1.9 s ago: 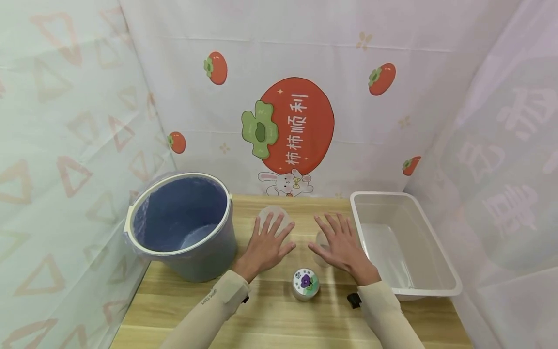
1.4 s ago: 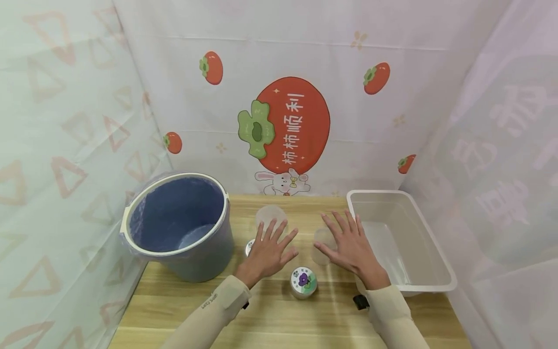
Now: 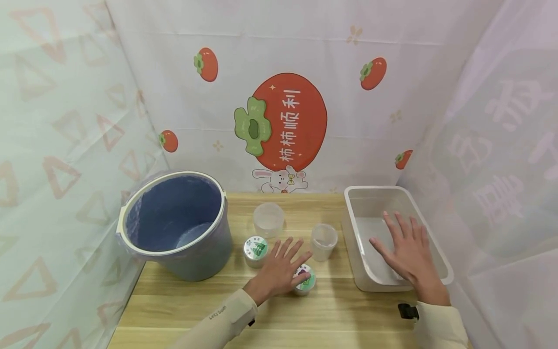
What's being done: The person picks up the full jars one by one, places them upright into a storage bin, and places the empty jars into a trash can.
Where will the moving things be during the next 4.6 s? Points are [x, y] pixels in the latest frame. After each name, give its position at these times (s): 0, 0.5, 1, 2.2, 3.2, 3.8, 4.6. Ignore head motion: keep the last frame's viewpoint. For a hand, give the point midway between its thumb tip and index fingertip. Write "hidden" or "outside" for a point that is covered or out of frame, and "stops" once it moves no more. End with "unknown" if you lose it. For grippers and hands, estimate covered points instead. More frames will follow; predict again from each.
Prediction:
small jar with purple and green label lid: [304, 280] [304, 280] [304, 280] [304, 280] [304, 276] [309, 269] [333, 240]
left hand: [311, 266] [315, 276] [315, 282] [310, 285] [309, 284] [313, 277] [339, 248]
right hand: [380, 228] [401, 231] [413, 237] [426, 252] [429, 256] stops

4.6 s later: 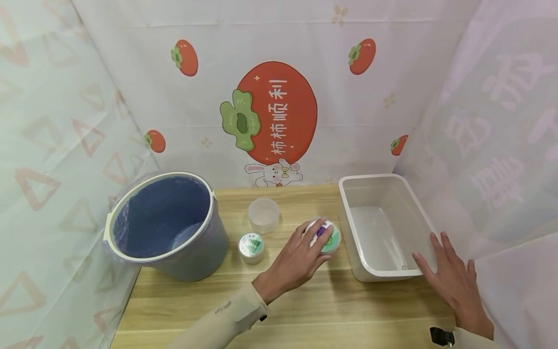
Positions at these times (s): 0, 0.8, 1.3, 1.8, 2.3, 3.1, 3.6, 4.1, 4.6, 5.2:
small jar with purple and green label lid: [324, 237] [366, 217] [386, 213] [391, 215] [392, 218] [392, 223] [392, 228] [385, 241] [378, 254] [378, 254]
left hand: [332, 244] [375, 226] [397, 220] [402, 221] [403, 223] [400, 227] [399, 231] [402, 238] [396, 235] [390, 230]

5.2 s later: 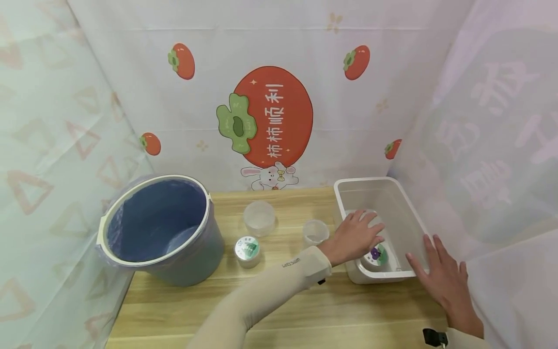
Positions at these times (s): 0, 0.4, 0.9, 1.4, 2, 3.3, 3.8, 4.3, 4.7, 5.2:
left hand: [385, 232] [372, 229] [349, 227] [328, 222] [303, 217] [211, 212] [164, 218] [135, 223] [128, 229] [126, 235]
right hand: [421, 246] [417, 240] [391, 230] [364, 220] [332, 218] [301, 223] [300, 226] [302, 228] stops

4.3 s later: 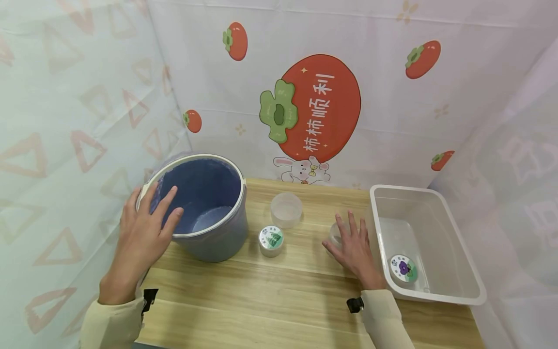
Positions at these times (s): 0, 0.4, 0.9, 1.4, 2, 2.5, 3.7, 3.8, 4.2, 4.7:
empty clear plastic jar: [338, 237] [338, 237] [338, 237] [339, 237] [337, 232] [333, 218] [291, 191] [286, 191] [269, 179] [237, 174]
left hand: [176, 199] [169, 203] [166, 208] [167, 213] stops
right hand: [332, 230] [332, 231] [334, 231] [336, 230] [336, 223] [329, 211] [282, 189] [278, 188] [260, 177] [227, 170]

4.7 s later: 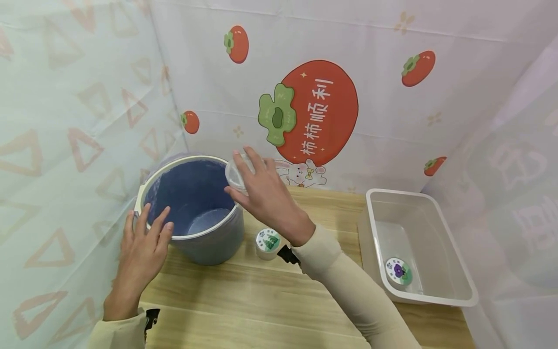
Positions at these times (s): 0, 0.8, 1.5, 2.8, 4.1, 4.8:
empty clear plastic jar: [241, 175] [207, 175] [199, 190] hidden hidden hidden
right hand: [229, 172] [195, 171] [188, 187] [215, 201] [258, 229] [257, 239]

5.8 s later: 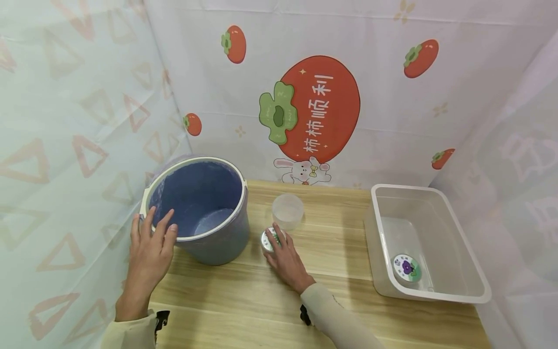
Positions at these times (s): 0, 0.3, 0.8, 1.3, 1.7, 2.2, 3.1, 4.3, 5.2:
small jar with green and white label lid: [273, 240] [273, 239] [272, 230] [267, 221] [266, 212] [257, 193] [213, 175] [203, 223] [203, 223]
right hand: [265, 243] [266, 241] [265, 231] [259, 224] [258, 215] [248, 195] [205, 177] [218, 182] [276, 185]

